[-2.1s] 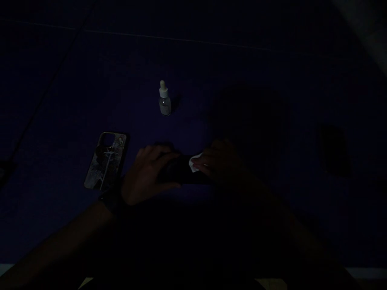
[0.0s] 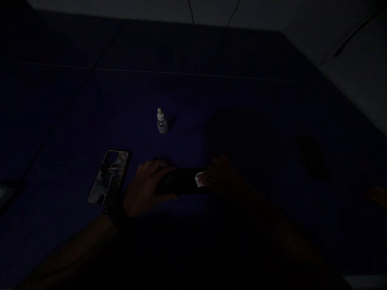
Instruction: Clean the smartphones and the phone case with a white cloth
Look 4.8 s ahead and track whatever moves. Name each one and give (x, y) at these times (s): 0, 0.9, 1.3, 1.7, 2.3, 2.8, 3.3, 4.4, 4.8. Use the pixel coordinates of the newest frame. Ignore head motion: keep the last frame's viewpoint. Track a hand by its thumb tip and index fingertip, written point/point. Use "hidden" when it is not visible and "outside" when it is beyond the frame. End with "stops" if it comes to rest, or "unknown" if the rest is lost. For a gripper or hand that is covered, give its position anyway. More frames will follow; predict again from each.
black smartphone: (184, 181) (183, 183) (181, 182) (180, 182) (180, 183) (182, 183) (179, 183) stops
white cloth: (200, 179) (193, 187) (187, 183) (185, 176) (180, 185) (191, 178) (198, 186) (180, 189) (190, 178)
left hand: (175, 196)/(177, 169) (176, 197)/(177, 170) (177, 198)/(177, 171) (176, 200)/(177, 172) (177, 201)/(177, 172) (177, 201)/(177, 171) (169, 198)/(169, 170) stops
right hand: (201, 184)/(201, 185) (197, 184)/(202, 187) (192, 183)/(197, 186) (190, 180)/(195, 182) (185, 183)/(190, 185) (189, 178)/(192, 180) (203, 187)/(195, 188) (179, 187)/(178, 188) (187, 182)/(184, 183)

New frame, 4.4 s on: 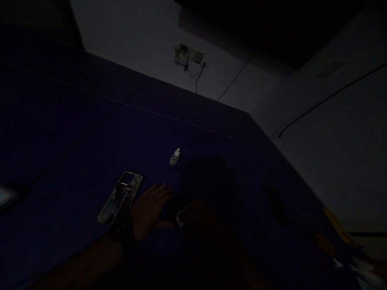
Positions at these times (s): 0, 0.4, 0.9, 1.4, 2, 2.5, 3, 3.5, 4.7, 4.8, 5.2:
white cloth: (180, 218) (190, 208) (181, 214) (175, 216) (181, 199) (194, 202) (203, 210) (204, 215) (195, 204) (205, 210) (203, 219)
left hand: (171, 228)/(174, 199) (170, 227)/(174, 198) (172, 224)/(175, 195) (172, 216)/(175, 193) (173, 217)/(174, 193) (170, 222)/(174, 196) (174, 226)/(174, 195) stops
right hand: (180, 216)/(178, 217) (187, 211)/(184, 212) (179, 216)/(176, 217) (175, 215)/(174, 216) (183, 203)/(180, 204) (196, 205)/(193, 208) (202, 210)/(197, 212) (202, 216)/(198, 216) (196, 209)/(196, 203) (202, 209)/(200, 209) (200, 215)/(196, 215)

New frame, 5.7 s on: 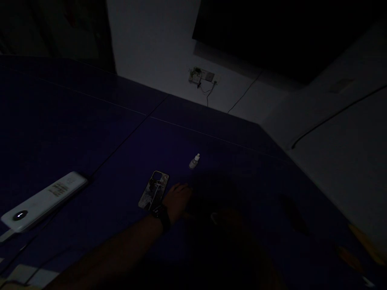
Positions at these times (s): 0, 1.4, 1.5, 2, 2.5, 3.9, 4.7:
black smartphone: (203, 210) (207, 221) stops
white cloth: (214, 217) (224, 213) (225, 210) (216, 201) (216, 202) (212, 222) (212, 203)
left hand: (196, 223)/(195, 194) (198, 256)/(204, 209) (198, 254)/(208, 199) (201, 252)/(211, 196) stops
right hand: (215, 221)/(212, 216) (220, 214)/(218, 208) (223, 211)/(219, 209) (214, 202)/(210, 204) (215, 203)/(211, 206) (212, 222)/(211, 226) (210, 203)/(211, 209)

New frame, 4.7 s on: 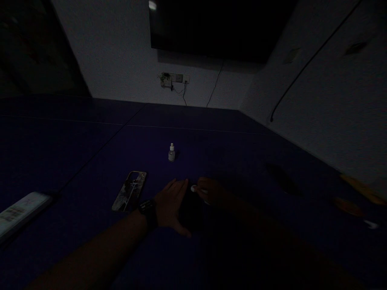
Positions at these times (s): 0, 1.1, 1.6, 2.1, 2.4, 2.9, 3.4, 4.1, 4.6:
white cloth: (197, 189) (190, 193) (191, 215) (187, 225) (199, 222) (181, 203) (184, 223) (188, 228) (192, 213)
left hand: (191, 240)/(192, 180) (185, 238)/(184, 174) (185, 239)/(186, 177) stops
right hand: (194, 189)/(197, 196) (182, 195)/(182, 199) (194, 222)/(195, 224) (189, 228)/(187, 231) (200, 222)/(198, 226) (182, 203)/(179, 207) (185, 228)/(182, 229) (190, 234)/(186, 233) (194, 213)/(191, 216)

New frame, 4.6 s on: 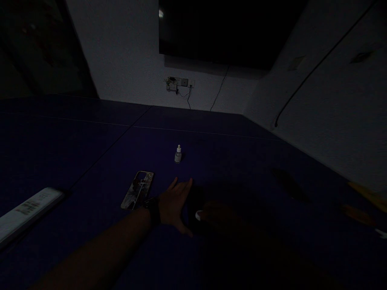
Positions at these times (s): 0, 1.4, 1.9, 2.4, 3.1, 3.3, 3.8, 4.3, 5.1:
black smartphone: (193, 209) (192, 207) (201, 201) (219, 206) (204, 215) (205, 219) (204, 224) (206, 228) (204, 227)
white cloth: (199, 215) (236, 198) (240, 201) (235, 208) (235, 199) (227, 200) (217, 210) (218, 205) (220, 239)
left hand: (192, 240)/(195, 179) (201, 191)/(196, 187) (210, 190)/(204, 189) (215, 180)/(217, 200) (216, 251)/(200, 194) (219, 257)/(206, 202) (216, 258)/(206, 205) (220, 266)/(212, 211) (220, 266)/(210, 210)
right hand: (201, 214)/(198, 217) (233, 189)/(227, 192) (238, 190)/(229, 190) (218, 226)/(220, 193) (228, 203)/(230, 189) (222, 198)/(216, 194) (219, 216)/(212, 217) (219, 204)/(210, 204) (223, 233)/(220, 242)

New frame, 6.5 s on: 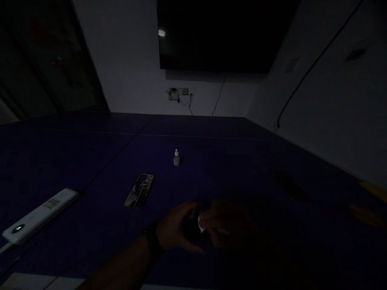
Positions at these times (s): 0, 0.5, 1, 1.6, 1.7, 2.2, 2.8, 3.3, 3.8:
white cloth: (202, 224) (203, 235) (203, 229) (203, 203) (204, 212) (201, 195) (196, 218) (194, 218) (194, 223)
left hand: (206, 263)/(202, 211) (206, 262)/(202, 212) (206, 262)/(203, 212) (208, 265)/(205, 212) (208, 257)/(202, 208) (205, 226)/(198, 198) (191, 199)/(199, 199) (195, 197)/(200, 201) (197, 200)/(199, 202)
right hand: (210, 227)/(206, 232) (208, 230)/(205, 237) (209, 222)/(204, 227) (209, 208)/(203, 211) (210, 212)/(203, 216) (199, 195)/(193, 191) (202, 225)/(195, 224) (200, 226)/(191, 225) (202, 233)/(192, 235)

